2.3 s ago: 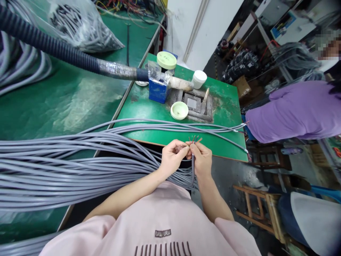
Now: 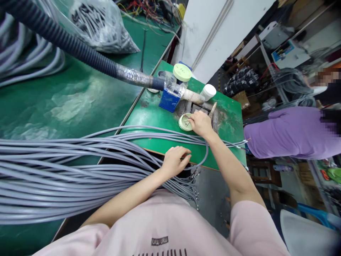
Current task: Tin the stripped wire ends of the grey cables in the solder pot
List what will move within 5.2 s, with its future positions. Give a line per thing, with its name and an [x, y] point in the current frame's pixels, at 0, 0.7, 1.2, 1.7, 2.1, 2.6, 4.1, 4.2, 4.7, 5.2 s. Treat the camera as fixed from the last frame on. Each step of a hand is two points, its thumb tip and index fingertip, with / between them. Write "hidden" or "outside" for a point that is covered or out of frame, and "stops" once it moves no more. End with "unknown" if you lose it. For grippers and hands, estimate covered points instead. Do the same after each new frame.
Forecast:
grey cable with stripped ends: [207, 152] [210, 145] [209, 144] [215, 147] [206, 168] [199, 180] [196, 178] [197, 178] [195, 172] [223, 156]
left hand: [190, 156]/[191, 154] [190, 155]/[191, 154] [190, 155]/[190, 154] [190, 155]/[191, 154] [197, 154]/[194, 145] [197, 160]/[196, 158] [199, 165]/[198, 167] [200, 165]/[199, 168] [194, 152]/[194, 154] [192, 161]/[194, 158]
right hand: [188, 120]/[190, 122] [208, 111]/[209, 113] [206, 112]/[207, 114] [212, 115]/[213, 121] [201, 143]/[200, 151] [199, 157]/[197, 149] [201, 156]/[200, 156] [199, 154]/[198, 157] [203, 159]/[199, 154] [210, 134]/[206, 127]

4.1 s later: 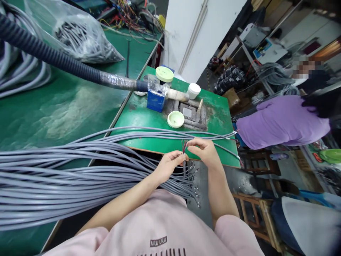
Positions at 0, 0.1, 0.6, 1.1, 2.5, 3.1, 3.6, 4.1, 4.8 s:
grey cable with stripped ends: [185, 168] [186, 168] [182, 162] [206, 144] [203, 133] [196, 128] [209, 159] [190, 174] [192, 176]
left hand: [186, 155]/[187, 159] [187, 156]/[187, 159] [179, 144]/[181, 147] [178, 151]/[180, 149] [170, 149]/[172, 146] [170, 148]/[172, 145] [177, 149]/[180, 145] [188, 159]/[189, 158] [191, 161]/[184, 168]
right hand: [187, 146]/[186, 148] [185, 145]/[185, 148] [190, 150]/[185, 145] [193, 126]/[189, 120] [201, 101]/[198, 103] [196, 101]/[194, 104] [199, 143]/[197, 134] [192, 179]/[188, 174] [186, 172]/[186, 177]

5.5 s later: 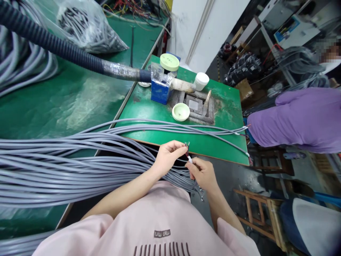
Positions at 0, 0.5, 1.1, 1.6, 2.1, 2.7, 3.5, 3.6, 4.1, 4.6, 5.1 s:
grey cable with stripped ends: [192, 166] [194, 163] [195, 161] [214, 143] [211, 133] [209, 132] [211, 133] [210, 133] [210, 131] [219, 139] [210, 132]
left hand: [188, 148]/[185, 151] [189, 149]/[186, 150] [187, 147]/[185, 149] [187, 144]/[187, 142] stops
right hand: [187, 163]/[187, 168] [191, 149]/[189, 151] [190, 143]/[191, 147] [202, 116]/[209, 121] [201, 105]/[202, 108] [198, 104]/[199, 107] [200, 105]/[201, 107] [199, 105]/[200, 107] [196, 105]/[198, 104] [210, 107]/[216, 111] [199, 105]/[200, 104]

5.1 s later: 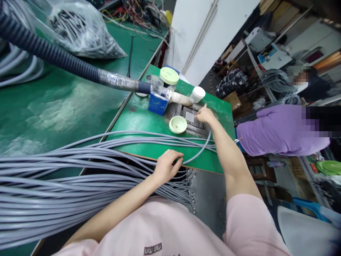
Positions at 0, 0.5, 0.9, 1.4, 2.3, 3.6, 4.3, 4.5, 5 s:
grey cable with stripped ends: [205, 145] [204, 144] [213, 149] [215, 162] [200, 165] [204, 148] [219, 193] hidden hidden
grey cable with stripped ends: [176, 143] [176, 143] [176, 143] [176, 143] [176, 143] [176, 143] [176, 143] [176, 143] [198, 149]
left hand: [182, 159]/[184, 157] [182, 159]/[184, 158] [182, 159]/[184, 157] [183, 159]/[185, 157] [196, 158]/[192, 159] [184, 156]/[185, 155] [185, 156]/[187, 154] [185, 151]/[186, 146] [195, 156]/[196, 152]
right hand: [196, 117]/[197, 117] [194, 116]/[195, 114] [202, 117]/[208, 123] [204, 136]/[210, 144] [195, 144]/[195, 150] [193, 117]/[195, 117] [236, 169]/[235, 173] [218, 194]/[217, 193] [227, 148]/[223, 147]

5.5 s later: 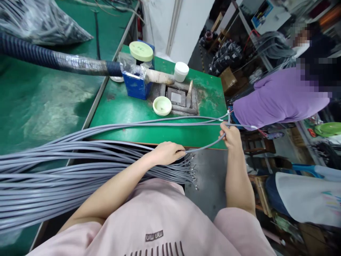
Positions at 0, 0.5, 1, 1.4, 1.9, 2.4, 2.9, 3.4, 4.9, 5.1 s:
grey cable with stripped ends: [205, 147] [220, 175] [203, 153] [189, 156] [190, 153] [189, 155] [188, 155] [187, 156] [186, 152] [186, 151]
left hand: [185, 152]/[186, 154] [185, 151]/[188, 149] [184, 149]/[187, 146] [186, 152]/[184, 155] [176, 139]/[177, 141] [178, 141]/[176, 143] [179, 142]/[177, 143] [182, 142]/[179, 145] [178, 138]/[177, 143] [179, 139]/[178, 143]
right hand: [221, 122]/[223, 124] [228, 144]/[227, 145] [199, 155]/[194, 150] [185, 158]/[183, 163] [189, 154]/[185, 160] [188, 156]/[185, 162] [186, 154]/[184, 161] [184, 150]/[182, 140] [183, 147]/[178, 136] [183, 148]/[178, 136]

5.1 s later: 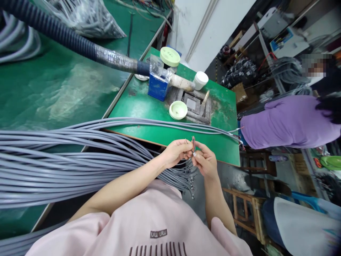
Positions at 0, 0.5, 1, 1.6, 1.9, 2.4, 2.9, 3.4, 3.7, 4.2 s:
grey cable with stripped ends: [196, 159] [195, 158] [195, 157] [194, 158] [195, 157] [208, 152] [204, 151] [208, 147] [210, 144] [209, 144]
left hand: [194, 146]/[191, 149] [196, 148]/[191, 148] [195, 150]/[194, 149] [194, 145]/[189, 146] [192, 144]/[188, 146] [183, 140]/[181, 135] [178, 145]/[180, 140] stops
right hand: [195, 155]/[191, 142] [195, 154]/[192, 141] [196, 152]/[192, 140] [193, 153]/[190, 140] [191, 150]/[191, 140] [193, 120]/[192, 125] [180, 108]/[182, 112] [188, 101]/[189, 104] [196, 98]/[197, 101] [194, 101]/[195, 103]

